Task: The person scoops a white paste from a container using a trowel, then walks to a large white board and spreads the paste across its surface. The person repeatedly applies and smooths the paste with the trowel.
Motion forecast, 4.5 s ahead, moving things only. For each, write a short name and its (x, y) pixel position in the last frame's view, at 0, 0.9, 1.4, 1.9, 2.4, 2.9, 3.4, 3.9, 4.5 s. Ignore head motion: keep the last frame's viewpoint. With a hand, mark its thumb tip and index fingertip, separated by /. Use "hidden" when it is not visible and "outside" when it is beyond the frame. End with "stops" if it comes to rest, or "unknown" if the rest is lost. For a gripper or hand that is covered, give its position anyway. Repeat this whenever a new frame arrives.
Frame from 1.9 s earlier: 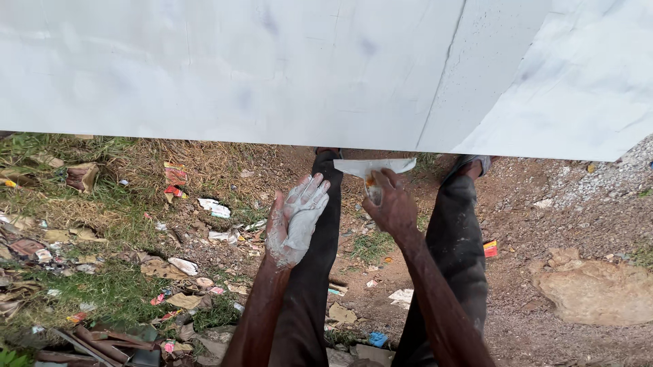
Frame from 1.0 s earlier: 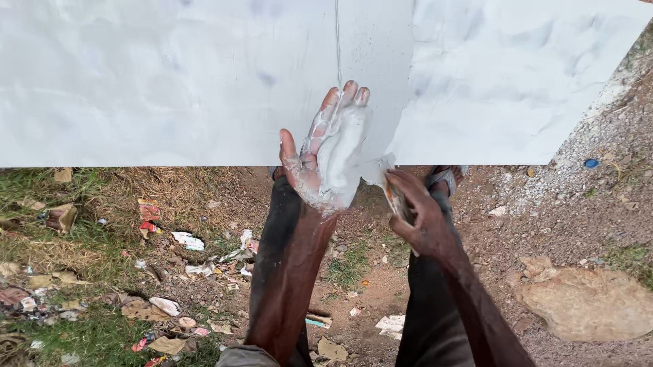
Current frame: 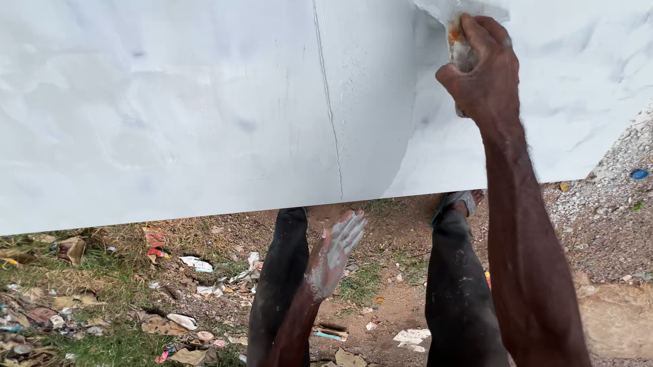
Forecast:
wide-bladed putty trowel: (460, 24) (439, 95) (402, 208) (405, 245) (399, 199) (348, 13) (345, 19) (360, 172) (501, 286)
left hand: (325, 232)/(349, 213) (347, 231)/(366, 216) (335, 235)/(345, 224) (376, 198)/(409, 196) (257, 164)/(318, 135) (279, 227)/(314, 216) (279, 225)/(314, 215) (269, 253)/(305, 238) (379, 205)/(429, 206)
right hand: (449, 70)/(465, 17) (425, 131)/(447, 91) (386, 229)/(405, 207) (408, 283)/(417, 245) (400, 230)/(406, 189) (344, 44)/outside (338, 41)/outside (356, 203)/(368, 171) (514, 333)/(489, 264)

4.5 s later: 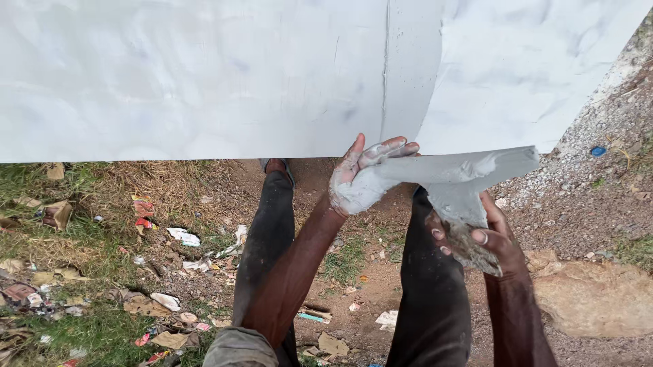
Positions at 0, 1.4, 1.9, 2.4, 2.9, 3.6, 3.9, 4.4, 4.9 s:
wide-bladed putty trowel: (459, 198) (540, 258) (470, 162) (515, 176) (479, 45) outside (461, 42) (416, 167) (443, 204)
left hand: (357, 136)/(402, 141) (512, 48)/outside (402, 100)/(461, 103) (459, 92)/(494, 82) (370, 144)/(398, 141) (377, 158)/(399, 161) (374, 157)/(397, 158) (354, 165)/(382, 159) (409, 170)/(424, 165)
right hand: (467, 233)/(450, 184) (616, 274)/(511, 245) (460, 224)/(489, 164) (517, 206)/(531, 153) (478, 87)/(486, 48) (449, 16)/outside (444, 78)/(469, 38) (394, 183)/(420, 164) (447, 224)/(440, 196)

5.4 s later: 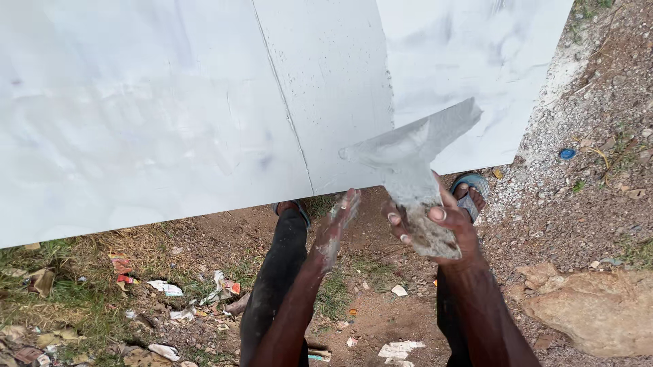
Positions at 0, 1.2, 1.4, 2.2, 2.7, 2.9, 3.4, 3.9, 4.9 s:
wide-bladed putty trowel: (415, 176) (416, 75) (418, 131) (342, 245) (345, 141) (298, 20) (280, 11) (295, 60) (428, 258)
left hand: (339, 207)/(352, 195) (327, 195)/(343, 184) (325, 206)/(342, 192) (313, 197)/(353, 187) (246, 187)/(286, 168) (249, 183)/(283, 166) (250, 176)/(282, 160) (237, 191)/(271, 173) (362, 193)/(411, 173)
right hand: (432, 212)/(402, 167) (406, 111)/(423, 72) (406, 160)/(423, 129) (348, 289)/(346, 247) (344, 175)/(355, 143) (297, 65)/(306, 16) (283, 45)/outside (300, 92)/(304, 51) (437, 315)/(441, 259)

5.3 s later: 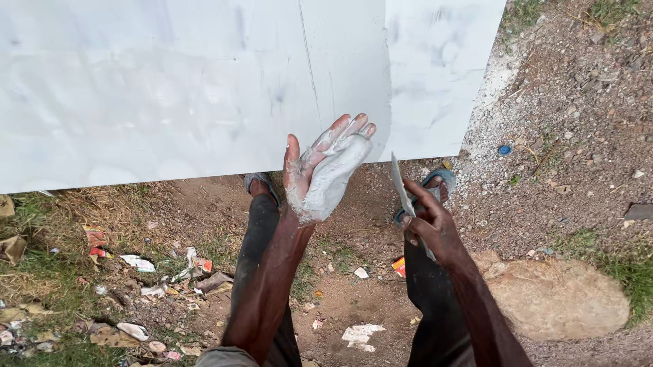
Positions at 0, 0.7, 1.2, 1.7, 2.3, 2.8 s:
wide-bladed putty trowel: (406, 200) (416, 138) (408, 32) (406, 31) (395, 155) (341, 205)
left hand: (284, 129)/(347, 113) (310, 157)/(335, 153) (315, 176)/(332, 172) (317, 176)/(333, 172) (318, 190)/(333, 181) (308, 184)/(323, 184)
right hand: (402, 216)/(402, 174) (426, 160)/(400, 131) (406, 45)/(414, 22) (401, 43)/(411, 38) (383, 176)/(401, 154) (341, 239)/(348, 201)

